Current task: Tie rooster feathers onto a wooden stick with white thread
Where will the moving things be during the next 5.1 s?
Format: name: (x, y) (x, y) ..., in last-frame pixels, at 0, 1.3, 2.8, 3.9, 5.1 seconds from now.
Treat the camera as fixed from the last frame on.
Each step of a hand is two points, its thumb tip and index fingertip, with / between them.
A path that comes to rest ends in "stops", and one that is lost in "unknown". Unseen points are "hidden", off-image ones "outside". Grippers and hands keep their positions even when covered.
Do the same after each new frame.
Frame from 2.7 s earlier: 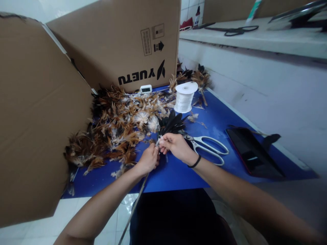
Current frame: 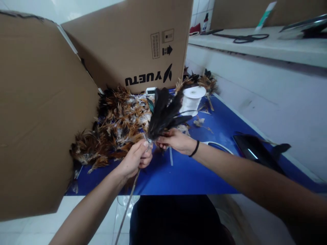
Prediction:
wooden stick with black feathers: (149, 140) (156, 145) (158, 149) stops
left hand: (150, 142)/(150, 150) (158, 145)/(160, 151) (157, 145)/(155, 147) (157, 146)/(152, 143) (156, 145)/(155, 147)
right hand: (154, 141)/(158, 144) (159, 144)/(155, 147) stops

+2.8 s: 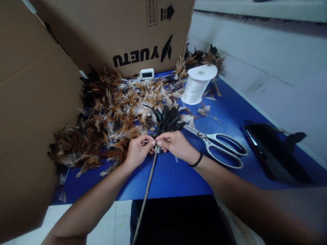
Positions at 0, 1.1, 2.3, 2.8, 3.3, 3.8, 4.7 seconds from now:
left hand: (157, 141)/(155, 143) (157, 143)/(150, 138) (155, 141)/(154, 142) (156, 143)/(155, 145) (157, 142)/(155, 145) (160, 144)/(155, 144) (161, 147)/(161, 149)
right hand: (158, 142)/(155, 143) (158, 143)/(155, 146) (158, 142)/(156, 145) (159, 142)/(156, 145) (163, 142)/(156, 142) (168, 143)/(163, 143) (165, 145)/(166, 144)

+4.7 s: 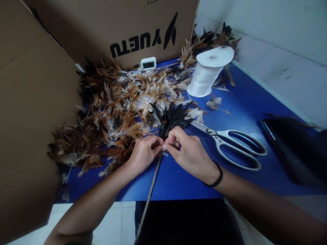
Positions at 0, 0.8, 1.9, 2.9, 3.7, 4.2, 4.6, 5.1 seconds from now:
left hand: (164, 146)/(164, 148) (163, 145)/(161, 148) (163, 145)/(159, 147) (161, 147)/(157, 143) (157, 150)/(159, 151) (157, 149)/(159, 150) (157, 150)/(159, 150) (157, 148)/(163, 146)
right hand: (169, 145)/(170, 144) (170, 144)/(164, 146) (167, 146)/(166, 148) (167, 143)/(162, 142) (166, 142)/(159, 142) (166, 143)/(163, 143) (170, 142)/(169, 145) (171, 143)/(168, 145)

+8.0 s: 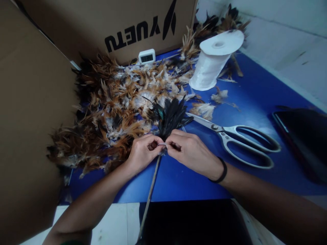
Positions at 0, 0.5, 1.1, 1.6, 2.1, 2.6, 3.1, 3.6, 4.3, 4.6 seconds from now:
left hand: (163, 146)/(162, 146) (161, 146)/(162, 147) (163, 147)/(162, 148) (163, 147)/(161, 150) (166, 147)/(159, 147) (164, 149)/(159, 147) (161, 149)/(157, 146) (155, 148)/(157, 145) (157, 146)/(155, 149) (155, 145)/(155, 146)
right hand: (169, 145)/(169, 150) (166, 146)/(168, 151) (168, 144)/(162, 147) (168, 146)/(167, 150) (167, 148)/(166, 152) (164, 149)/(169, 156) (168, 147)/(161, 147) (165, 143)/(159, 144) (163, 140)/(158, 141) (162, 141)/(161, 140)

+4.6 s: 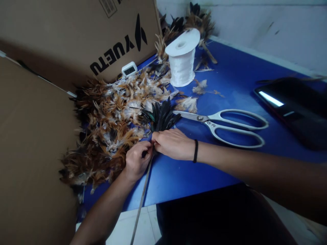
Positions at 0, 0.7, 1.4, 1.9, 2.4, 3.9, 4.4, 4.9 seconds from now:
wooden stick with black feathers: (154, 148) (154, 147) (154, 148) (154, 148) (155, 148) (137, 137) (98, 148) (89, 159)
left hand: (150, 148)/(149, 150) (151, 147)/(150, 153) (152, 148)/(153, 146) (152, 150)/(151, 150) (152, 151)/(150, 154) (141, 144)/(143, 150) (72, 145)/(98, 137) (64, 151)/(89, 141)
right hand: (155, 144)/(155, 143) (156, 141)/(152, 143) (156, 143)/(155, 143) (157, 143)/(157, 142) (158, 143)/(157, 142) (184, 126)/(179, 129) (130, 201)/(135, 196) (119, 209)/(124, 203)

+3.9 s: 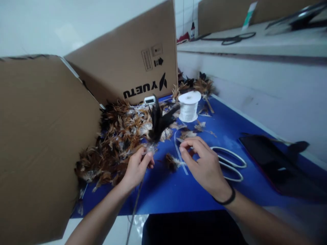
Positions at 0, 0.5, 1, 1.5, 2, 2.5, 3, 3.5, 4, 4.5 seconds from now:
wooden stick with black feathers: (151, 148) (130, 146) (119, 152) (77, 144) (56, 183) (53, 190) (117, 163) (136, 160) (140, 161) (145, 162)
small brown feather: hidden hidden hidden hidden hidden hidden (129, 164) (145, 163) (148, 162) (151, 161)
left hand: (152, 153)/(152, 159) (121, 138)/(132, 139) (107, 142)/(123, 140) (90, 158)/(94, 158) (61, 199)/(65, 191) (55, 203)/(63, 191) (118, 171)/(118, 165) (138, 162)/(140, 162) unknown
right hand: (184, 147)/(181, 148) (138, 190)/(139, 193) (129, 193)/(129, 195) (153, 167)/(150, 168) (112, 181)/(110, 187) (98, 184)/(102, 185) (125, 169)/(126, 172) (146, 161)/(139, 163) (150, 164)/(148, 170) (150, 161)/(142, 161)

